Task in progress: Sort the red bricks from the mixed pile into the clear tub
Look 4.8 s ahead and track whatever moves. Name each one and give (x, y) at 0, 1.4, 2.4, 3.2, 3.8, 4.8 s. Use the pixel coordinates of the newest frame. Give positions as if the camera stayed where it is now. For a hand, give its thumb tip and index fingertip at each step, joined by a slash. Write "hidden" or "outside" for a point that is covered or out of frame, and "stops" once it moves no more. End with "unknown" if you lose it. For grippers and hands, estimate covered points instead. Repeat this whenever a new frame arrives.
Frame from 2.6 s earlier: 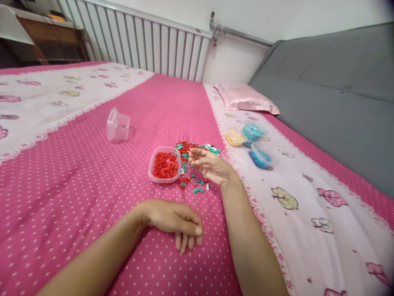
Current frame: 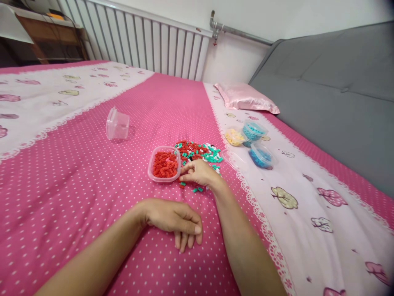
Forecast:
right hand: (180, 180)/(178, 176) (204, 143)/(202, 142) (186, 185)/(184, 181) (194, 151)/(196, 150) (199, 147)/(195, 150) (185, 168)/(187, 168)

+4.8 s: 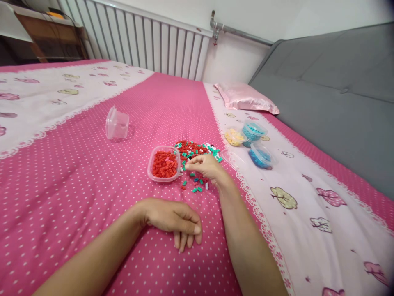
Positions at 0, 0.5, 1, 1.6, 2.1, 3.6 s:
right hand: (184, 168)/(186, 168) (200, 145)/(200, 144) (202, 141)/(200, 145) (185, 193)/(180, 186) (182, 174)/(182, 171) (192, 136)/(172, 139)

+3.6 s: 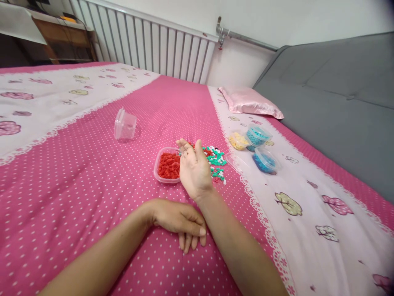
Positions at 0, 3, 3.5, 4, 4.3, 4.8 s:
pile of mixed red, green and white bricks: (213, 162) (213, 162) (213, 162) (196, 164) stops
right hand: (200, 139)/(180, 141) (214, 181)/(222, 173) (202, 178)/(215, 166) (205, 153)/(210, 143) (193, 146)/(192, 145) (194, 176)/(190, 166)

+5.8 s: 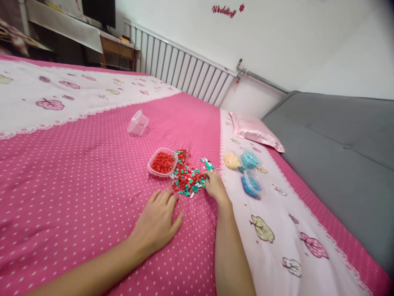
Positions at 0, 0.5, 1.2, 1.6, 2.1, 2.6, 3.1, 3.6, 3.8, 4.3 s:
handful of red bricks: hidden hidden hidden hidden hidden hidden (205, 183) (189, 207) stops
left hand: (180, 211)/(179, 198) (186, 206)/(186, 197) (186, 199)/(185, 196) (212, 235)/(211, 236) (201, 231)/(208, 217) (202, 219)/(209, 218) (195, 192)/(204, 200) stops
right hand: (209, 181)/(201, 175) (208, 178)/(204, 174) (197, 177)/(192, 170) (217, 177)/(212, 170) (212, 184)/(210, 185) (214, 186)/(211, 185) (207, 185)/(206, 183) (211, 185)/(207, 182) (212, 186)/(207, 186) (208, 181)/(206, 182)

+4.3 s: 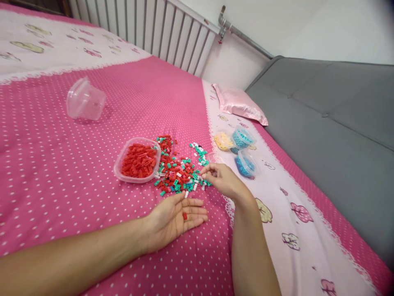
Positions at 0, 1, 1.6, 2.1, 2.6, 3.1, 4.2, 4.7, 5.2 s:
left hand: (188, 193)/(201, 203) (189, 194)/(198, 205) (189, 194)/(199, 205) (190, 194)/(199, 205) (189, 195)/(196, 207) (188, 194)/(195, 208) (191, 201)/(196, 208) (189, 211)/(194, 195) (185, 213)/(193, 208)
right hand: (203, 177)/(200, 177) (196, 173)/(190, 167) (200, 168)/(195, 164) (197, 191)/(187, 186) (181, 169)/(178, 161) (180, 168)/(177, 162) (175, 181)/(167, 177) (142, 205)/(136, 192) (141, 204)/(137, 191)

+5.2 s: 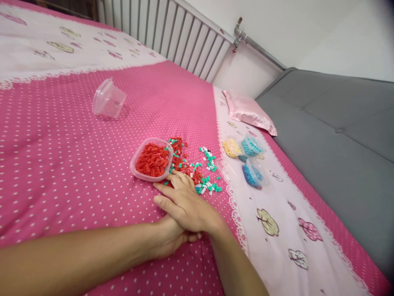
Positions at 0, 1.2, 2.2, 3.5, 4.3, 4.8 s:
left hand: (195, 215)/(203, 210) (199, 204)/(205, 217) (199, 202)/(205, 216) unknown
right hand: (156, 200)/(151, 188) (192, 183)/(188, 174) (211, 169)/(208, 163) (208, 174)/(206, 166) (205, 173)/(202, 167) (205, 173)/(202, 170)

